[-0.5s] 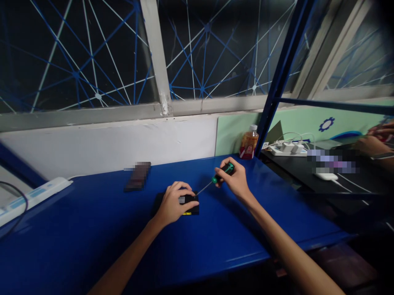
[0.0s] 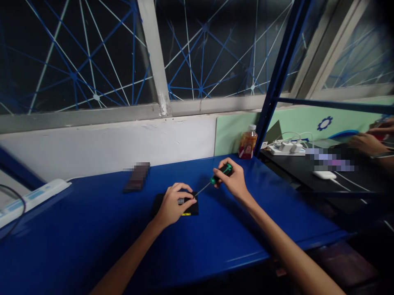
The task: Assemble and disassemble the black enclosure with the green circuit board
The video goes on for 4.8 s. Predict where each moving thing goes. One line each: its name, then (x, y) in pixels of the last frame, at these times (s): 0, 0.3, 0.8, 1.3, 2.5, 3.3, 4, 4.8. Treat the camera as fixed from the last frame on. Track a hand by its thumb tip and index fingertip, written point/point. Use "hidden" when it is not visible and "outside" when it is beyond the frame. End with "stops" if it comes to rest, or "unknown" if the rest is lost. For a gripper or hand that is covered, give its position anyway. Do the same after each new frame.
black enclosure: (177, 205) (176, 205) (177, 205) (177, 205) (178, 193) stops
left hand: (195, 200)/(195, 200) (194, 199)/(195, 199) (194, 198)/(194, 200) (198, 216)/(198, 187) (192, 199)/(189, 181) stops
right hand: (214, 169)/(221, 169) (214, 169)/(221, 169) (213, 170)/(220, 170) (216, 168)/(224, 169) (222, 168)/(226, 166) (217, 170)/(224, 159) stops

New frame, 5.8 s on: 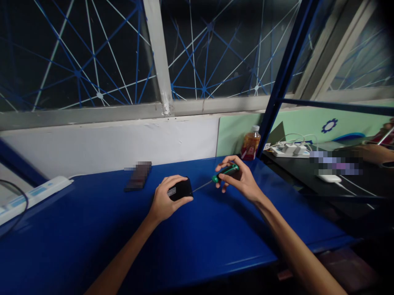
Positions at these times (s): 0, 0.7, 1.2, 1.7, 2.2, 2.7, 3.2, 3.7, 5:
black enclosure: (176, 191) (178, 193) (178, 193) (178, 193) (180, 195) (180, 195) (179, 195) (178, 201) (177, 197)
green and black screwdriver: (216, 179) (219, 182) (217, 181) (221, 178) (219, 176) (220, 176) (219, 176) (219, 188) (219, 187)
left hand: (192, 197)/(189, 181) (194, 200)/(191, 182) (194, 200)/(190, 183) (194, 202)/(190, 181) (195, 206)/(193, 181) (195, 205)/(193, 182) (195, 206)/(193, 182) (197, 214)/(197, 188) (204, 210)/(199, 189)
right hand: (221, 174)/(225, 165) (221, 176)/(224, 166) (222, 179)/(221, 164) (223, 170)/(227, 171) (222, 169)/(227, 172) (222, 170)/(227, 172) (224, 167)/(226, 173) (218, 197)/(226, 195) (218, 192)/(223, 190)

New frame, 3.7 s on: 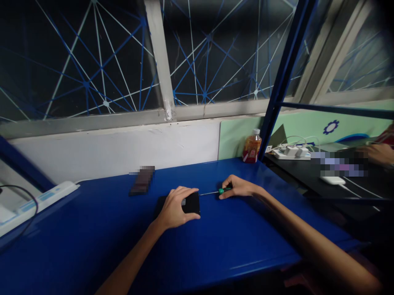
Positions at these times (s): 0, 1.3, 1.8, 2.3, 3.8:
left hand: (200, 218)/(200, 191) (207, 214)/(202, 192) (209, 216)/(202, 193) (206, 213)/(202, 193) (205, 213)/(203, 193)

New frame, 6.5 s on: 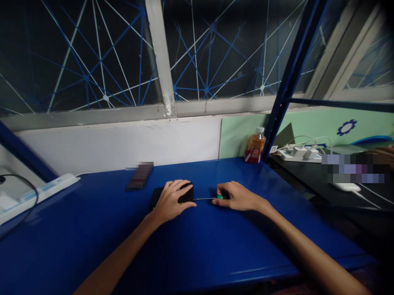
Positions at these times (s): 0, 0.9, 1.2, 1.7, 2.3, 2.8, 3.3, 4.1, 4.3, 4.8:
left hand: (196, 205)/(195, 186) (197, 208)/(196, 190) (196, 207)/(197, 190) (196, 207)/(196, 190) (194, 207)/(198, 195) (194, 204)/(199, 195) (193, 204)/(199, 197) (193, 204)/(198, 200) stops
right hand: (214, 203)/(221, 199) (216, 209)/(221, 201) (215, 202)/(217, 198) (215, 208)/(221, 200) (216, 208)/(220, 197) (217, 204)/(221, 200) (215, 197)/(222, 201) (217, 204)/(223, 201) (218, 210)/(222, 200) (217, 208)/(223, 200)

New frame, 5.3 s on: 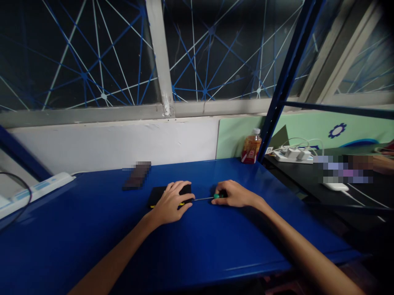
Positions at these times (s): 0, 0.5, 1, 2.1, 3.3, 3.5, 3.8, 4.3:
black enclosure: (171, 197) (171, 197) (171, 197) (170, 197) (165, 204) (169, 202) (169, 204) (170, 201)
green and black screwdriver: (217, 197) (217, 195) (217, 194) (224, 182) (221, 185) (221, 185) (217, 193) (215, 199)
left hand: (190, 203)/(195, 199) (192, 203)/(195, 199) (193, 200)/(195, 200) (182, 204)/(188, 190) (177, 192)/(182, 193) (180, 187)/(178, 187) (177, 188)/(181, 193) (175, 184)/(178, 191)
right hand: (213, 203)/(217, 199) (212, 199)/(216, 197) (214, 202)/(218, 194) (221, 187)/(226, 183) (217, 188)/(227, 192) (217, 188)/(228, 193) (213, 197)/(227, 202) (211, 202)/(222, 208)

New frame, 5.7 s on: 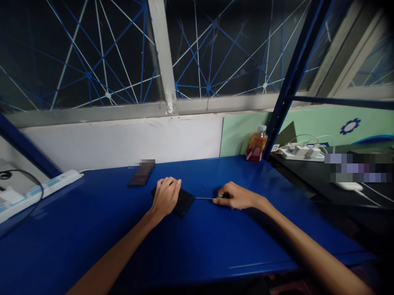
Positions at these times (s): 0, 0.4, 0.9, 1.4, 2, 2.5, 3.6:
left hand: (180, 181)/(181, 189) (182, 183)/(181, 189) (186, 187)/(183, 192) (189, 192)/(186, 192) (185, 215)/(188, 191) (189, 212)/(190, 191) (196, 215)/(197, 191)
right hand: (215, 201)/(227, 207) (213, 201)/(224, 200) (216, 199)/(224, 198) (215, 202)/(223, 197) (217, 203)/(221, 196) (218, 198)/(223, 193) (217, 195)/(221, 192)

